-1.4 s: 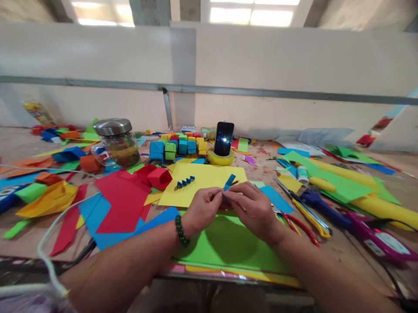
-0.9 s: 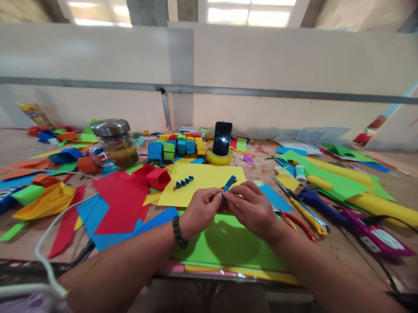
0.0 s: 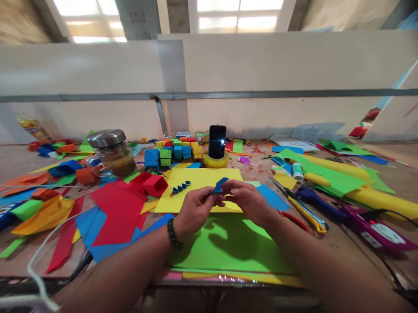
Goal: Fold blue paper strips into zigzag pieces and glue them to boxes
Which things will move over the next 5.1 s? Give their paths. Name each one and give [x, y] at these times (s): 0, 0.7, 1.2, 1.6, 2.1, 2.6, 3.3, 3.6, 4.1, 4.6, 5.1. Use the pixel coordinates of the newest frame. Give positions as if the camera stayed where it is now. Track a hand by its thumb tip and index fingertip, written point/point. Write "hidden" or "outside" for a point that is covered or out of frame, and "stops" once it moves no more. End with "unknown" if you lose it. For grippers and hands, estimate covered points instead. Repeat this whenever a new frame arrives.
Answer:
blue paper strip: [219, 185] [226, 188] [219, 185] [221, 188] [220, 203] [220, 198] [219, 194] [217, 195] [221, 196] [218, 197] [218, 197]
left hand: [223, 194]/[226, 194] [228, 201]/[233, 203] [220, 193]/[224, 188] [219, 196]/[222, 185] [223, 194]/[224, 203] [220, 193]/[219, 192] [218, 192]/[220, 191] [219, 193]/[218, 191] [227, 201]/[225, 208] [224, 201]/[226, 206] [220, 201]/[223, 209]
right hand: [228, 191]/[219, 188] [218, 195]/[215, 196] [221, 190]/[221, 195] [231, 182]/[230, 185] [225, 190]/[224, 187] [225, 197]/[224, 196] [217, 195]/[219, 190] [219, 194]/[219, 192] [231, 186]/[231, 189] [221, 197]/[218, 198] [221, 197]/[219, 200]

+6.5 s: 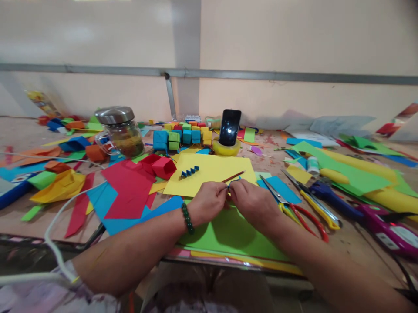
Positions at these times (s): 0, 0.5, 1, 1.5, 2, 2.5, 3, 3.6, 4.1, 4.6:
blue paper strip: [228, 186] [231, 180] [230, 177] [231, 177] [236, 175] [241, 179] [223, 171] [231, 180] [229, 181] [227, 182]
left hand: [230, 190]/[231, 201] [231, 187]/[234, 196] [231, 185]/[235, 193] [230, 185]/[233, 194] [237, 180]/[238, 185] [237, 187]/[243, 194] [227, 176]/[223, 164] [237, 188]/[235, 176] [230, 187]/[227, 184] [230, 188]/[224, 183]
right hand: [233, 189]/[234, 195] [232, 185]/[231, 187] [232, 185]/[228, 181] [234, 195]/[222, 187] [244, 178]/[241, 171] [231, 186]/[226, 179] [241, 186]/[238, 180] [235, 184]/[232, 176] [235, 184]/[233, 180] [232, 186]/[229, 185]

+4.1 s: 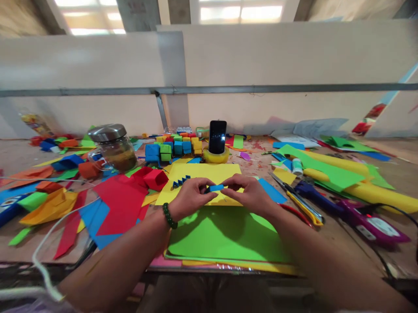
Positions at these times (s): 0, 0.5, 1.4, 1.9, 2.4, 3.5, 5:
left hand: [217, 194]/[215, 191] [217, 194]/[214, 190] [208, 193]/[207, 191] [211, 181]/[210, 180] [218, 193]/[218, 187] [210, 195]/[211, 191] [214, 184]/[210, 181]
right hand: [222, 190]/[220, 187] [220, 192]/[218, 192] [221, 192]/[220, 192] [229, 184]/[231, 187] [219, 193]/[225, 199] [218, 194]/[212, 189] [221, 180]/[223, 185]

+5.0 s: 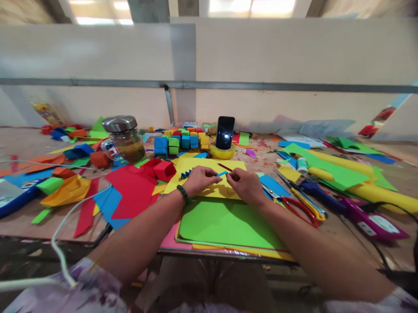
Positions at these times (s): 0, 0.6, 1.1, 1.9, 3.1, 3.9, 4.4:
blue paper strip: [221, 175] [217, 178] [219, 179] [231, 180] hidden [222, 172] [226, 179]
left hand: [222, 177]/[218, 175] [208, 183]/[212, 171] [219, 182]/[218, 178] [231, 184]/[230, 187] [227, 185]/[234, 169] [231, 178]/[228, 174] [232, 181]/[233, 183]
right hand: [229, 174]/[230, 179] [236, 180]/[228, 172] [228, 181]/[221, 178] [235, 174]/[232, 174] [229, 186]/[225, 188] [228, 182]/[234, 179] [235, 177]/[231, 180]

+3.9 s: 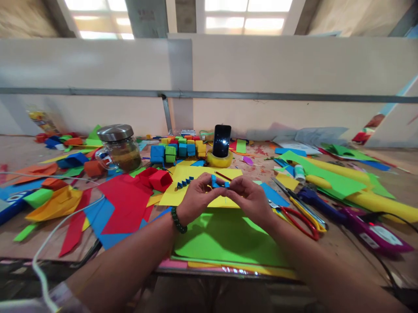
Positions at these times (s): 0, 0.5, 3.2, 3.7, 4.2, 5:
blue paper strip: [219, 183] [223, 190] hidden hidden [309, 238] [252, 203]
left hand: [228, 189]/[224, 185] [229, 192]/[230, 194] unknown
right hand: [225, 193]/[231, 190] [232, 188]/[228, 191] [240, 178]/[236, 178] [239, 179]/[235, 179] [239, 179]/[235, 179] [248, 182]/[241, 177]

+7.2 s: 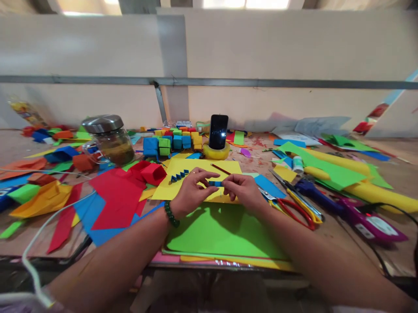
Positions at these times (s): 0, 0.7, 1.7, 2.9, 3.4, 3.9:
blue paper strip: [216, 184] [217, 188] [211, 184] [215, 174] [218, 180] [219, 187]
left hand: [219, 187]/[220, 178] [213, 189]/[214, 190] [212, 186]/[214, 187] [218, 181]/[220, 183] [217, 188]/[222, 179] [219, 187]/[216, 189]

